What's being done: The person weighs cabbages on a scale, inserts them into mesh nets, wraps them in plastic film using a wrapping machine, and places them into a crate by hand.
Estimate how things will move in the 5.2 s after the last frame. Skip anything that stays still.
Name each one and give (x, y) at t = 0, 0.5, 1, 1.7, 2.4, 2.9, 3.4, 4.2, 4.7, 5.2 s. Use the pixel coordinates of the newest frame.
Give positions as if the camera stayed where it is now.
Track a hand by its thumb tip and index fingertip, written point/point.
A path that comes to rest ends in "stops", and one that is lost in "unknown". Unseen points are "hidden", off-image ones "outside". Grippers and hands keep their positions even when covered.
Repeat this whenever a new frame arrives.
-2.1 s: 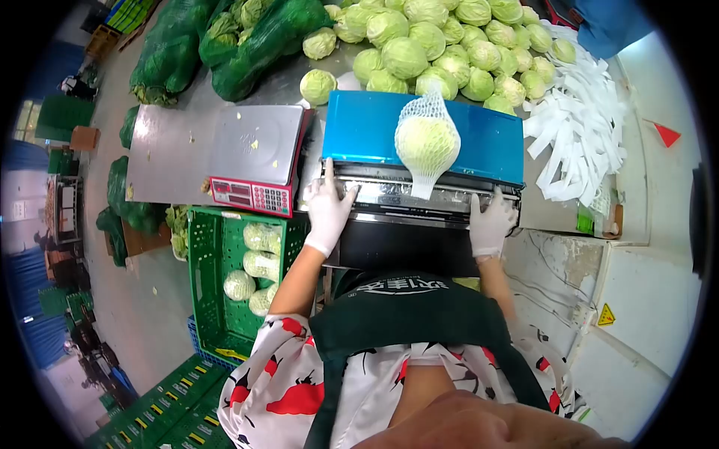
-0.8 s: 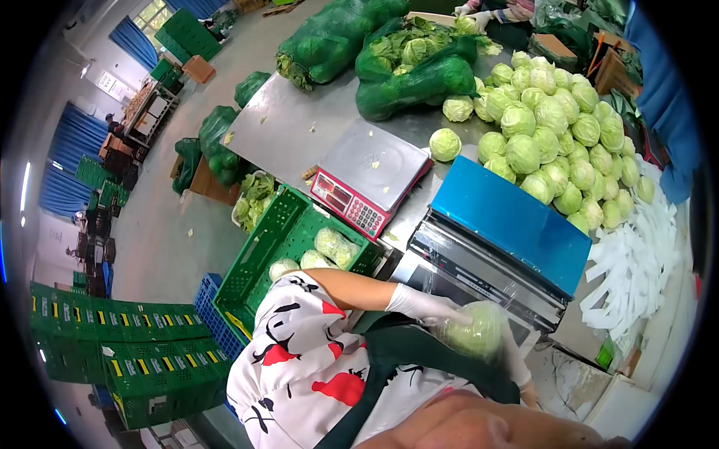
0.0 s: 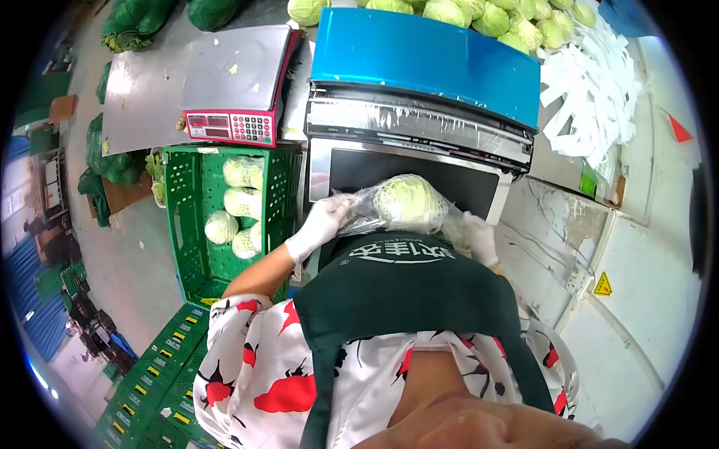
cabbage in white mesh net: (409, 203) (424, 231) (321, 192) (205, 168) stops
small green cabbage: (308, 9) (308, 9) (308, 9) (308, 9) (247, 17) (223, 55) (185, 53) (226, 48) stops
white foam mesh net: hidden hidden hidden hidden hidden hidden hidden (484, 128) (505, 67) (512, 37)
left hand: (348, 204)/(356, 203) (391, 160)/(405, 148) (267, 179)/(285, 167) (274, 24)/(252, 4) (255, 14)/(231, 5) (240, 62)/(194, 51) (285, 54)/(255, 25) (229, 47)/(184, 55) (235, 44)/(206, 41) (233, 44)/(209, 41)
right hand: (457, 225)/(458, 222) (388, 207)/(374, 202) (422, 122)/(416, 112) (383, 38)/(388, 10) (488, 15)/(484, 14) (542, 75)/(543, 72) unknown

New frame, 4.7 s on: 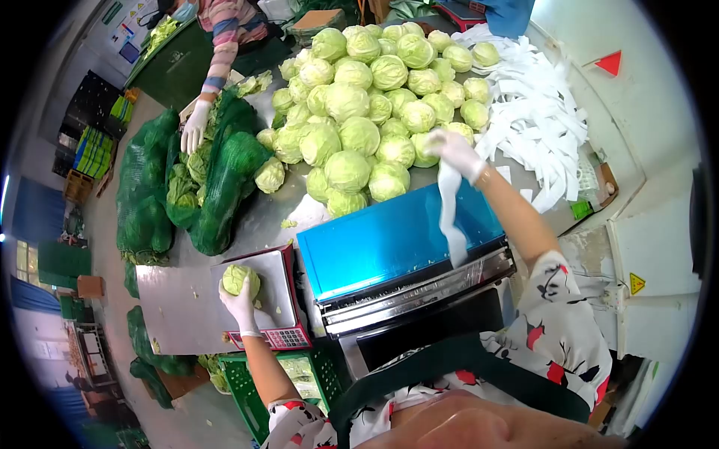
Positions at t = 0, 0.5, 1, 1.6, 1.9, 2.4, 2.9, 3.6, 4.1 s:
small green cabbage: (240, 282) (240, 283) (240, 284) (370, 254) stops
small green cabbage: hidden (376, 104) (388, 97) (412, 242) (427, 247) stops
white foam mesh net: (451, 208) (443, 170) (436, 139) (467, 202) (455, 251) (416, 359) (426, 326) (411, 295) (397, 240)
left hand: (246, 278)/(221, 277) (244, 279)/(223, 277) (249, 285)/(224, 278) (392, 274)/(346, 245) (411, 309)/(362, 269) (393, 330)/(400, 296) (373, 335)/(391, 323) (358, 305)/(348, 291) (341, 231)/(357, 222)
right hand: (425, 151)/(422, 144) (375, 124)/(371, 90) (389, 114)/(393, 82) (421, 269)/(408, 215) (430, 268)/(430, 227) (419, 294)/(405, 284) (441, 345)/(423, 332) (459, 259)/(466, 260) (427, 200)/(419, 205)

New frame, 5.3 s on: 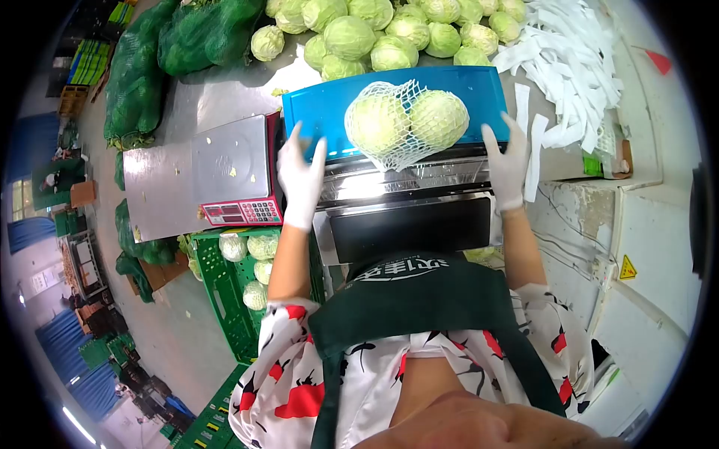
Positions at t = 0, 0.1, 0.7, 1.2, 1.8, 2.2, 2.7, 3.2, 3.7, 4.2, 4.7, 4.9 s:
small green cabbage: (376, 121) (376, 121) (376, 121) (366, 119) (385, 250) (382, 243) (394, 260) (342, 277) (245, 336) (282, 328) hidden hidden
small green cabbage: (438, 118) (438, 118) (438, 118) (433, 114) (434, 245) (434, 242) (442, 260) (387, 273) (266, 336) (299, 323) hidden hidden
white foam mesh net: (404, 123) (404, 123) (404, 123) (400, 117) (409, 246) (407, 240) (415, 260) (357, 277) (255, 336) (290, 325) hidden hidden
left hand: (322, 143)/(302, 126) (318, 187)/(288, 168) (336, 172)/(284, 105) (368, 143)/(352, 106) (364, 242)/(377, 250) (338, 252)/(339, 237) (369, 251)/(379, 246) (279, 254)/(318, 237) (240, 349)/(242, 332) (266, 324)/(275, 323) (235, 98)/(233, 99) (257, 42)/(257, 60)
right hand: (484, 132)/(503, 119) (488, 166)/(506, 159) (523, 152)/(523, 112) (438, 127)/(436, 100) (445, 231)/(431, 235) (469, 239)/(464, 248) (436, 257)/(433, 250) (386, 244)/(369, 241) (294, 299)/(288, 283) (306, 258)/(306, 242) (354, 98)/(362, 72) (353, 96)/(361, 69)

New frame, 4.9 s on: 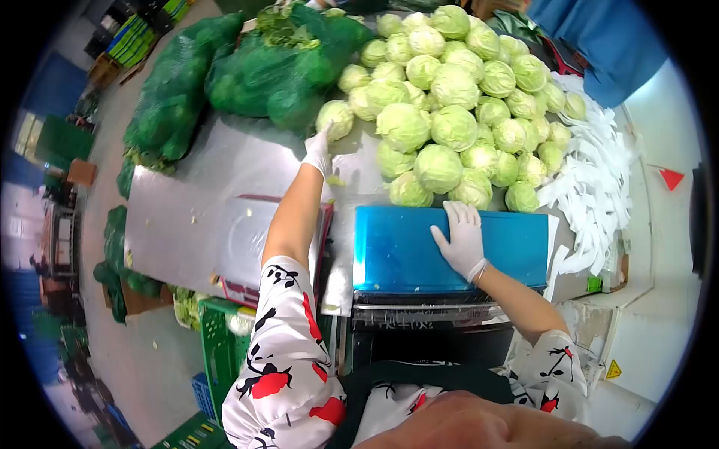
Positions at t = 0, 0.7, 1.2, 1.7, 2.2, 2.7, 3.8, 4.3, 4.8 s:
pale green cabbage: (335, 119) (303, 172) (263, 247) (263, 248) (263, 248) (263, 248) (263, 248) (322, 314) (476, 271)
white foam mesh net: hidden hidden hidden (558, 263) (438, 337) (458, 345) (264, 244) (320, 310) (473, 263)
left hand: (332, 119)/(321, 136) (303, 180)/(290, 167) (266, 259)/(240, 245) (299, 289)/(265, 270) (426, 359)/(430, 348) (371, 365)/(375, 336) (236, 255)/(251, 255) (285, 296)/(303, 284) (437, 232)/(423, 209)
right hand: (435, 229)/(449, 203) (437, 223)/(447, 202) (565, 224)/(571, 215) (588, 193)/(592, 196) (497, 262)/(497, 236) (386, 336)/(380, 320) (248, 208)/(276, 215) (317, 270)/(309, 276) (470, 288)/(501, 248)

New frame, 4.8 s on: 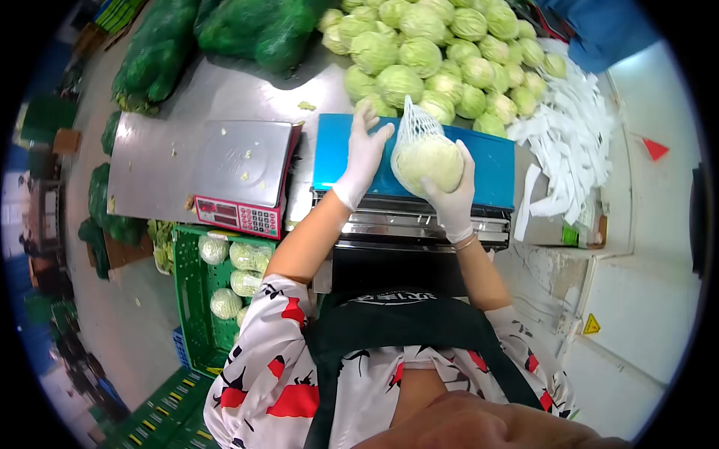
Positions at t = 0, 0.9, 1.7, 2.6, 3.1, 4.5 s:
pale green cabbage: (428, 164) (435, 177) (431, 227) (404, 290) (409, 307) hidden
white foam mesh net: (425, 155) (435, 175) (431, 227) (404, 290) (409, 307) hidden
left hand: (388, 125)/(377, 108) (345, 257)/(354, 251) (426, 239)/(418, 201) (354, 285)/(360, 277) (383, 290)/(386, 280) (347, 68)/(313, 56)
right hand: (421, 178)/(454, 145) (487, 265)/(482, 262) (449, 242)/(438, 234) (449, 299)/(447, 305) (373, 323)/(365, 307) (539, 187)/(544, 188)

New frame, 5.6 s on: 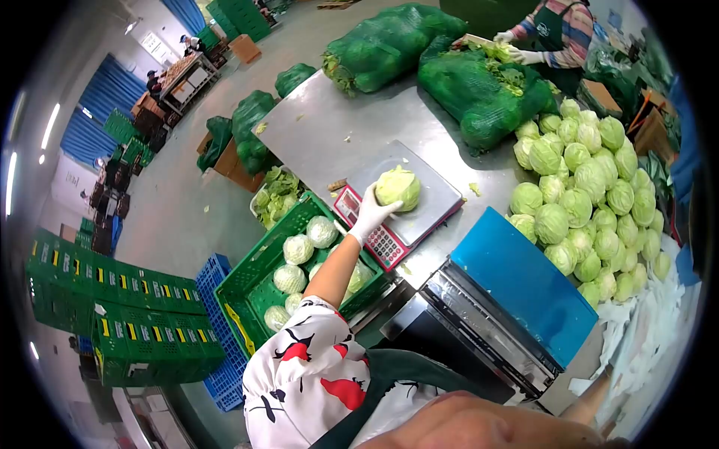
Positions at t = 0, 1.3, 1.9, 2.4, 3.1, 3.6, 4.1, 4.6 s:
large green cabbage: (398, 190) (401, 191) (401, 191) (412, 252) (542, 311) (541, 315) stops
white foam mesh net: (584, 385) (434, 291) (403, 193) (420, 242) (546, 307) (543, 312) (543, 312) (536, 314)
left hand: (399, 202)/(379, 182) (420, 308)/(430, 316) (378, 183)/(377, 186) (401, 224)/(421, 221) (537, 283)/(540, 252) (452, 292)/(456, 264) (487, 339)/(514, 295) (525, 329)/(533, 292)
right hand: (640, 319)/(649, 303) (490, 258)/(476, 249) (428, 170)/(434, 176) (451, 212)/(440, 213) (547, 318)/(558, 312) (532, 370)/(551, 373) (549, 423)/(559, 405) (540, 326)/(545, 308)

